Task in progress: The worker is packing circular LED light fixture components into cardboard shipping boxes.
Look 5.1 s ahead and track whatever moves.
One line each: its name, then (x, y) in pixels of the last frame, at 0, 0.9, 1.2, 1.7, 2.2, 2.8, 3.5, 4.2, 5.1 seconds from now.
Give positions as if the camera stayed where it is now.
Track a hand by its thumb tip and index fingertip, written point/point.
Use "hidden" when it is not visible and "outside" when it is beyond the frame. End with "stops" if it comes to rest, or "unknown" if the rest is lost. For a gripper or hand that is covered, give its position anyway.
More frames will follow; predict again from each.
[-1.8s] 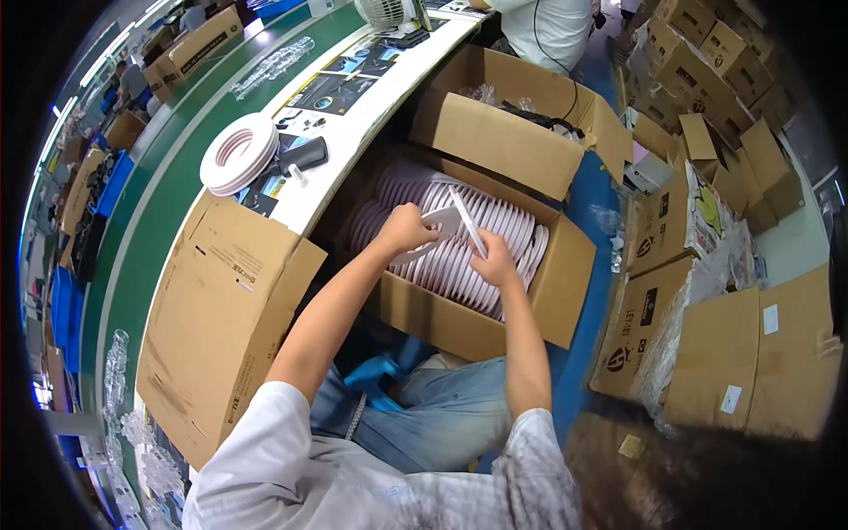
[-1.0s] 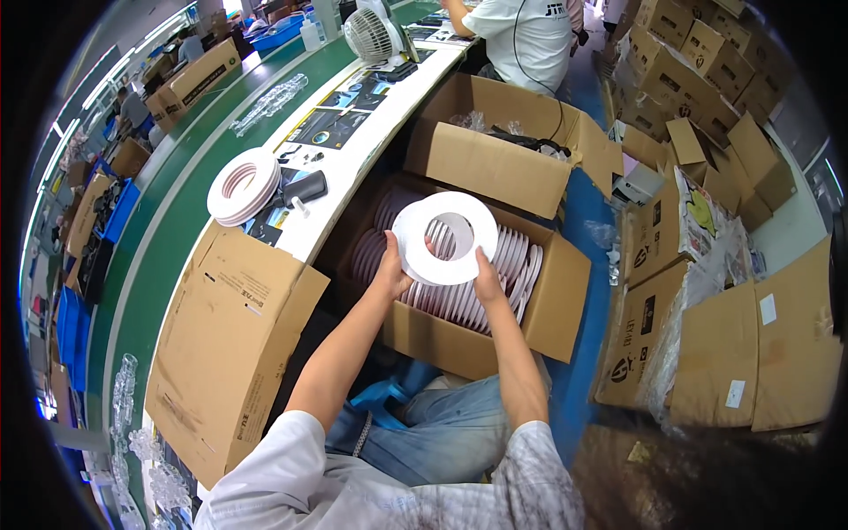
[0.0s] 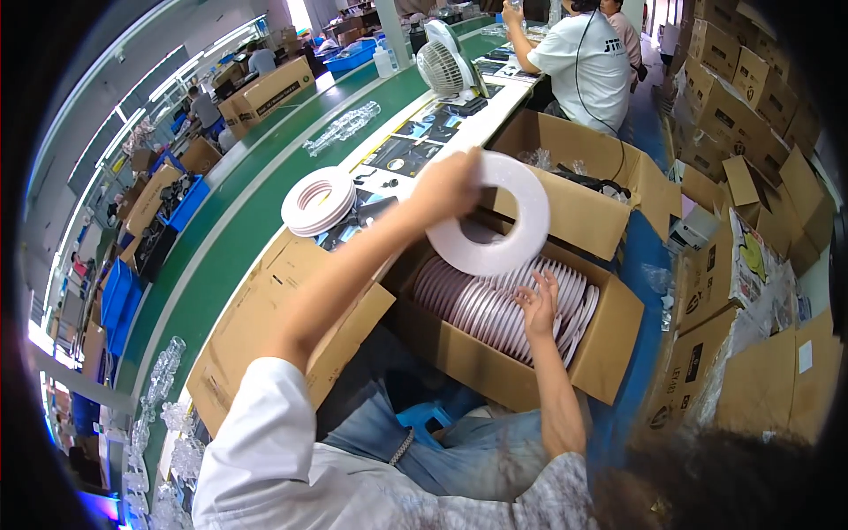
white plastic ring: (488, 215) (307, 202) (307, 200) hidden hidden hidden hidden hidden hidden
white plastic ring: (488, 213) (307, 195) stops
white plastic ring: hidden hidden hidden hidden (543, 330) (506, 299) (482, 302) stops
white plastic ring: hidden hidden hidden hidden (547, 333) (523, 304) (541, 293) (582, 264) (562, 275)
left hand: (465, 189)/(466, 166) (297, 189)/(297, 162) (299, 188)/(303, 168) (290, 180)/(299, 141) (517, 264)/(519, 241) (505, 307)/(508, 306) (468, 284)/(479, 296) (473, 288)/(485, 300) (473, 291)/(482, 302)
right hand: (543, 282)/(541, 273) (530, 306)/(527, 305) (551, 324)/(553, 328) (535, 323)/(534, 330) (549, 301)/(557, 304) (530, 289)/(529, 288) (560, 295)/(551, 284) (567, 295)/(573, 271) (557, 284)/(557, 276)

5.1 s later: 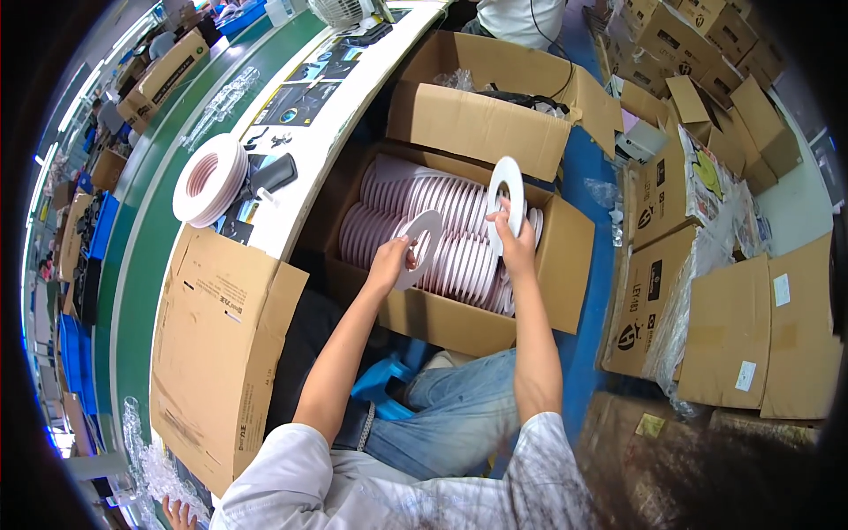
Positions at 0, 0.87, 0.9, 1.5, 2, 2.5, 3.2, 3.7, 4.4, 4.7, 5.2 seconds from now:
white plastic ring: (417, 249) (418, 223) (417, 222) (423, 225) (415, 221) (408, 190) (404, 236) (407, 234) (395, 228) (409, 226) (423, 231)
white plastic ring: (505, 205) (482, 196) (450, 218) (471, 217) (447, 230) (450, 268) (557, 218) (529, 213) (467, 203) (411, 224) (424, 228)
left hand: (405, 236)/(417, 246) (415, 239)/(409, 231) (416, 241)/(411, 232) (419, 240)/(416, 232) (405, 234)/(403, 226) (413, 228)/(405, 224) (398, 244)/(391, 247) (404, 250)/(396, 249) (375, 229)/(388, 234) (357, 228)/(385, 221) (401, 238)/(417, 233)
right hand: (500, 216)/(499, 206) (471, 234)/(480, 229) (468, 240)/(476, 233) (464, 255)/(468, 247) (445, 259)/(449, 251) (441, 268)/(444, 272) (499, 236)/(502, 231) (463, 248)/(468, 239) (475, 229)/(463, 209) (440, 237)/(445, 223) (441, 242)/(468, 206)

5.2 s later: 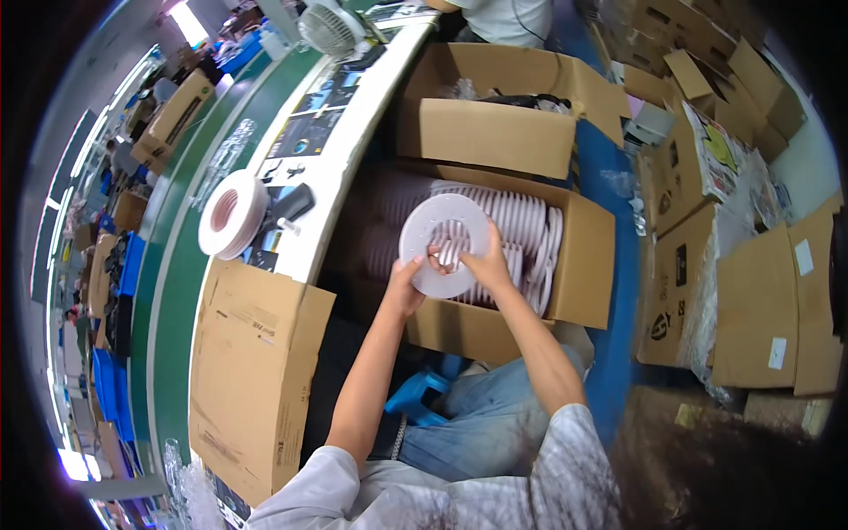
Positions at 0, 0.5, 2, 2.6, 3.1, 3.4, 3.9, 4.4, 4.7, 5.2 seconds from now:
white plastic ring: (444, 246) (456, 238) (229, 213) hidden hidden hidden hidden hidden hidden hidden
white plastic ring: (445, 244) (457, 235) (223, 208) stops
white plastic ring: hidden hidden hidden (520, 269) (460, 262) (435, 260) (449, 235) (446, 238) (441, 248) (448, 254)
white plastic ring: hidden hidden hidden (525, 269) (470, 259) (526, 233) (488, 218) (493, 230) (512, 212) (545, 185)
left hand: (423, 255)/(438, 249) (434, 230)/(418, 211) (211, 217)/(203, 202) (447, 242)/(442, 215) (467, 271)/(460, 262) (426, 254)/(435, 260) (447, 257)/(441, 253) (445, 257)/(440, 253) (443, 263)/(439, 256) (448, 271)/(444, 263)
right hand: (463, 256)/(486, 218) (467, 247)/(495, 217) (517, 267)/(526, 267) (516, 245)/(518, 252) (482, 245)/(473, 247) (534, 226)/(528, 228) (507, 241)/(510, 239) (502, 244)/(500, 237) (520, 235)/(516, 217) (522, 246)/(539, 199)

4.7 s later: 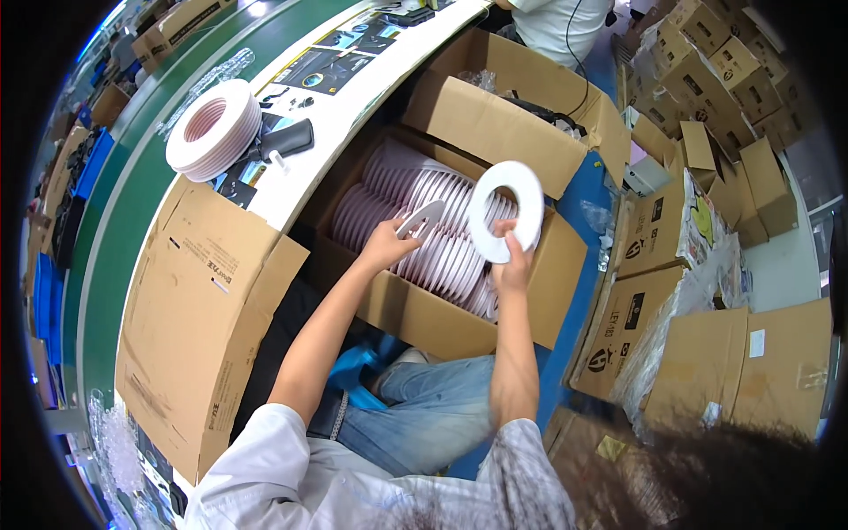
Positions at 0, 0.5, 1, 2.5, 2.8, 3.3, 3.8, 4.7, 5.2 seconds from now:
white plastic ring: (420, 225) (425, 233) (423, 227) (420, 145) (444, 171) (393, 188) (438, 230) (255, 79) (229, 122)
white plastic ring: (506, 212) (553, 198) (505, 206) (470, 238) (456, 230) (469, 227) (439, 227) (254, 75) (226, 117)
left hand: (418, 241)/(415, 233) (421, 251)/(418, 241) (418, 246)/(415, 236) (425, 195)/(424, 181) (436, 209)/(432, 199) (400, 201)/(394, 208) (406, 206)/(424, 218) (231, 68)/(224, 54) (206, 116)/(205, 104)
right hand: (508, 237)/(507, 218) (513, 250)/(540, 209) (508, 234)/(510, 222) (467, 251)/(467, 251) (451, 251)/(453, 256) (486, 227)/(473, 228) (464, 233)/(488, 217) (480, 226)/(469, 225) (463, 242)/(457, 245)

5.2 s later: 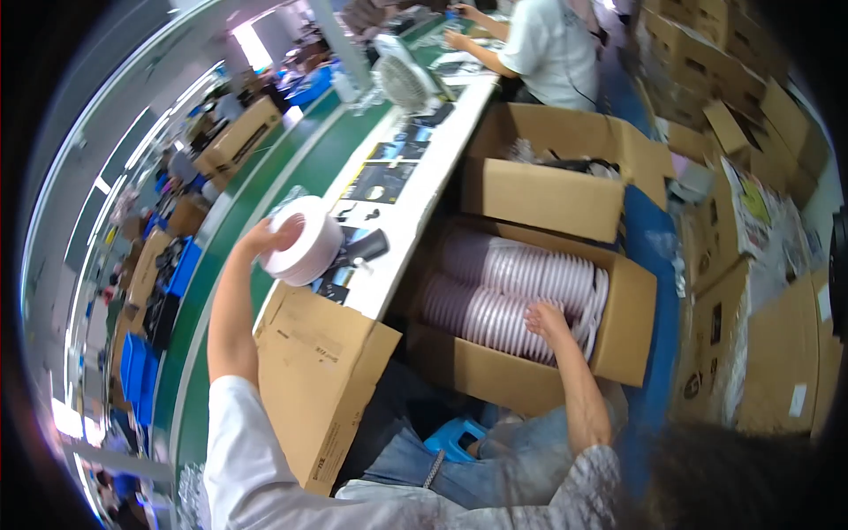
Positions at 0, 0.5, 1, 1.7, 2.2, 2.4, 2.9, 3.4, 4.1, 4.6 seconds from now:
white plastic ring: hidden hidden (548, 323) (487, 299) (484, 309) (483, 308) (487, 301) (510, 280) (498, 285) (493, 290)
white plastic ring: hidden hidden (556, 321) (551, 302) (553, 306) (567, 262) (595, 279) (540, 272) (578, 280) (526, 299)
left hand: (275, 236)/(271, 225) (307, 174)/(299, 145) (537, 323)/(535, 306) (453, 286)/(479, 293) (486, 303)/(485, 313) (484, 303)/(484, 311) (495, 318)/(490, 313) (504, 299)/(500, 295) (491, 301)/(487, 294) (487, 309)/(482, 297)
right hand: (528, 301)/(523, 305) (553, 315)/(555, 318) (569, 304)/(562, 307) (571, 294)/(559, 295) (567, 293)/(555, 295) (567, 318)/(570, 280) (595, 297)/(595, 290) (545, 306)/(552, 298) (545, 306)/(548, 302) (520, 323)/(524, 310)

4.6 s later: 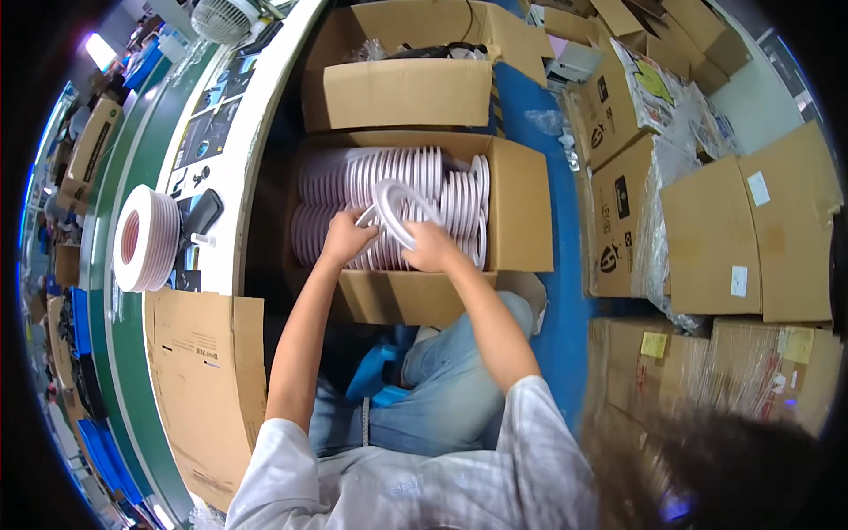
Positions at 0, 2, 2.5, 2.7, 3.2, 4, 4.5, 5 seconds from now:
white plastic ring: (371, 215) (387, 228) (390, 221) (393, 218) (404, 210) (133, 213) (152, 225) (146, 235)
white plastic ring: (408, 216) (393, 226) (397, 220) (399, 218) (401, 213) (113, 229) (138, 230) (135, 239)
left hand: (369, 237)/(361, 225) (340, 223)/(377, 219) (341, 217)/(382, 216) (353, 213)/(385, 215) (398, 200)/(383, 163) (113, 208)/(105, 201) (137, 225)/(132, 206) (139, 233)/(132, 203)
right hand: (407, 245)/(408, 229) (407, 215)/(428, 192) (407, 210)/(423, 196) (407, 213)/(423, 197) (416, 201)/(437, 188) (409, 211)/(406, 222) (412, 236)/(415, 247) (451, 215)/(461, 210)

